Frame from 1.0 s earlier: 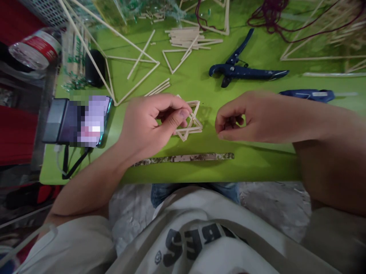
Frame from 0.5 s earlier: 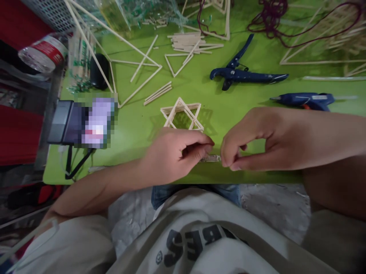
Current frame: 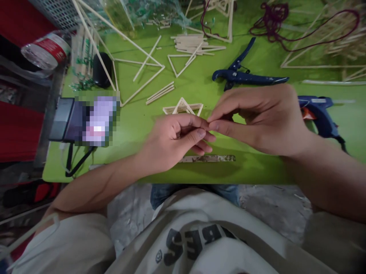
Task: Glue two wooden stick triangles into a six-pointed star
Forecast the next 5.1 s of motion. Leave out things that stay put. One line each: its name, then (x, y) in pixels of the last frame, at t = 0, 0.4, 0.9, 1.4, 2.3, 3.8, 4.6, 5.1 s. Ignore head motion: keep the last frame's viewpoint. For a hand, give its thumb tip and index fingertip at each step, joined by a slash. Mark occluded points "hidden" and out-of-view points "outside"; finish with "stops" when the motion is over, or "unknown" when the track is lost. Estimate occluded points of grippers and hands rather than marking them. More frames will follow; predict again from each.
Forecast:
layered wooden stick star: (183, 109) (183, 109) (183, 109) (183, 109) (183, 109) (200, 87) (204, 81) (207, 75)
left hand: (215, 132)/(212, 135) (210, 130)/(209, 130) (209, 105)/(195, 124) (206, 144)/(197, 158) (203, 108)/(189, 118) (179, 94)/(168, 95) (170, 70)/(186, 100) (182, 91)/(188, 104)
right hand: (210, 125)/(210, 130) (203, 127)/(196, 134) (214, 131)/(187, 108) (216, 110)/(204, 106) (212, 109)/(205, 113) (210, 112)/(205, 103) (216, 107)/(214, 96) (220, 105)/(216, 95)

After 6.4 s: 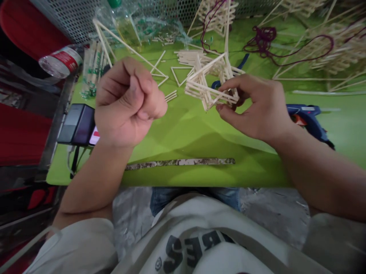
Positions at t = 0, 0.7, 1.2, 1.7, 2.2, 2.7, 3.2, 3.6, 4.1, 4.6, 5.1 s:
layered wooden stick star: (213, 81) (223, 65) (208, 81) (213, 72) (213, 73) (216, 79) (221, 72) (227, 74) (222, 79) (224, 67) (274, 24)
left hand: (156, 67)/(151, 100) (170, 76)/(192, 117) (199, 104)/(191, 102) (170, 85)/(185, 100) (184, 116)/(173, 103) (189, 122)/(188, 108) (180, 113)/(174, 109) (186, 117)/(188, 98) (187, 113)/(184, 108) (178, 108)/(158, 128) (184, 128)/(180, 130)
right hand: (221, 105)/(218, 97) (225, 106)/(220, 92) (214, 115)/(207, 101) (225, 108)/(211, 93) (222, 110)/(210, 95) (216, 118)/(203, 111) (220, 113)/(207, 104) (219, 118)/(207, 116) (216, 120)/(200, 118) (225, 101)/(211, 96) (247, 80)/(247, 60)

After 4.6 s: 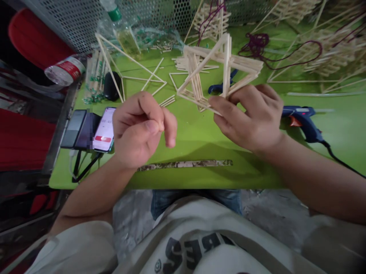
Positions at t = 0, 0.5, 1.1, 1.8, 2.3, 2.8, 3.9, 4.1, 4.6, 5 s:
layered wooden stick star: (217, 73) (262, 33) (234, 58) (220, 72) (210, 87) (194, 112) (193, 113) (192, 111) (197, 101) (220, 75)
left hand: (172, 114)/(155, 132) (182, 131)/(178, 133) (185, 107)/(184, 110) outside/(165, 65) (78, 45)/(109, 99) (186, 130)/(177, 115) unknown
right hand: (220, 105)/(207, 100) (241, 85)/(240, 66) (225, 101)/(221, 90) (220, 105)/(220, 93) (216, 113)/(210, 108) (200, 130)/(199, 134) (196, 131)/(198, 137) (202, 127)/(196, 129) (211, 121)/(202, 116) (225, 100)/(218, 91)

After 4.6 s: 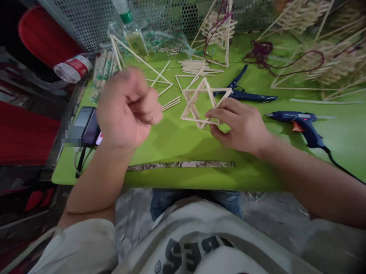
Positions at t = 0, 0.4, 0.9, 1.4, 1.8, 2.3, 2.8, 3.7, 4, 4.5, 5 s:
layered wooden stick star: (204, 103) (227, 79) (233, 72) (194, 108) (193, 109) (196, 113) (197, 114) (194, 110) (196, 112) (190, 104) (190, 101)
left hand: (141, 57)/(139, 104) (204, 126)/(194, 129) outside (190, 106)/(191, 102) (190, 111)/(186, 103) (194, 123)/(187, 102) (195, 124)/(191, 106) (191, 114)/(188, 104) (195, 120)/(190, 106) (192, 108)/(185, 106) (192, 117)/(183, 105)
right hand: (216, 123)/(207, 117) (231, 103)/(223, 94) (235, 98)/(227, 90) (212, 126)/(204, 121) (241, 100)/(228, 85) (245, 93)/(233, 111) (226, 119)/(230, 127) (224, 111)/(224, 113) (214, 117)/(216, 123) (240, 82)/(240, 105) (204, 118)/(209, 123)

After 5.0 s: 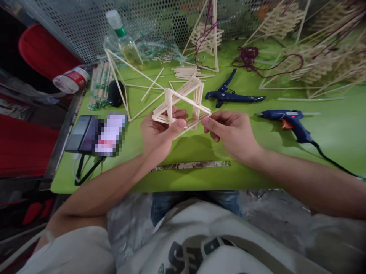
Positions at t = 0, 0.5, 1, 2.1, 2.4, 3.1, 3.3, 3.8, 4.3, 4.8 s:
layered wooden stick star: (181, 106) (177, 105) (173, 102) (185, 110) (188, 114) (195, 125) (195, 125) (196, 124) (194, 124) (193, 120)
left hand: (185, 121)/(176, 110) (177, 116)/(172, 108) (172, 107)/(169, 106) (192, 125)/(182, 115) (191, 127)/(183, 116) (202, 142)/(193, 124) (202, 143)/(193, 125) (200, 142)/(193, 125) (200, 140)/(193, 122) (203, 141)/(188, 122)
right hand: (195, 121)/(202, 126) (210, 106)/(217, 114) (250, 69)/(239, 92) (203, 125)/(204, 129) (250, 76)/(244, 90) (209, 117)/(203, 117) (213, 118)/(206, 121) (221, 115)/(216, 115) (212, 117)/(210, 119) (209, 119)/(205, 121)

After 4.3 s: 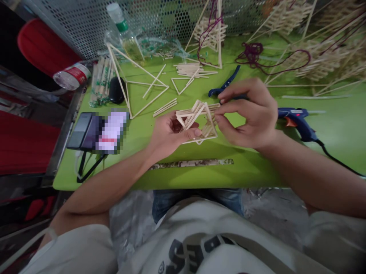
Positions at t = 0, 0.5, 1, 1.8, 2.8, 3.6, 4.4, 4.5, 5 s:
layered wooden stick star: (197, 121) (196, 118) (198, 118) (196, 116) (199, 122) (199, 118) (196, 118) (196, 118) (196, 112)
left hand: (203, 137)/(195, 120) (206, 139)/(191, 120) (209, 142)/(192, 122) (209, 140)/(192, 121) (211, 139)/(197, 125) (203, 136)/(193, 122) (199, 139)/(193, 118) (198, 139)/(193, 117) (195, 143)/(183, 92)
right hand: (216, 114)/(214, 116) (213, 117)/(209, 118) (216, 116)/(215, 119) (213, 115)/(212, 117) (214, 122)/(221, 118) (225, 120)/(222, 96) (222, 128)/(216, 107) (220, 127)/(213, 104) (216, 118)/(209, 105)

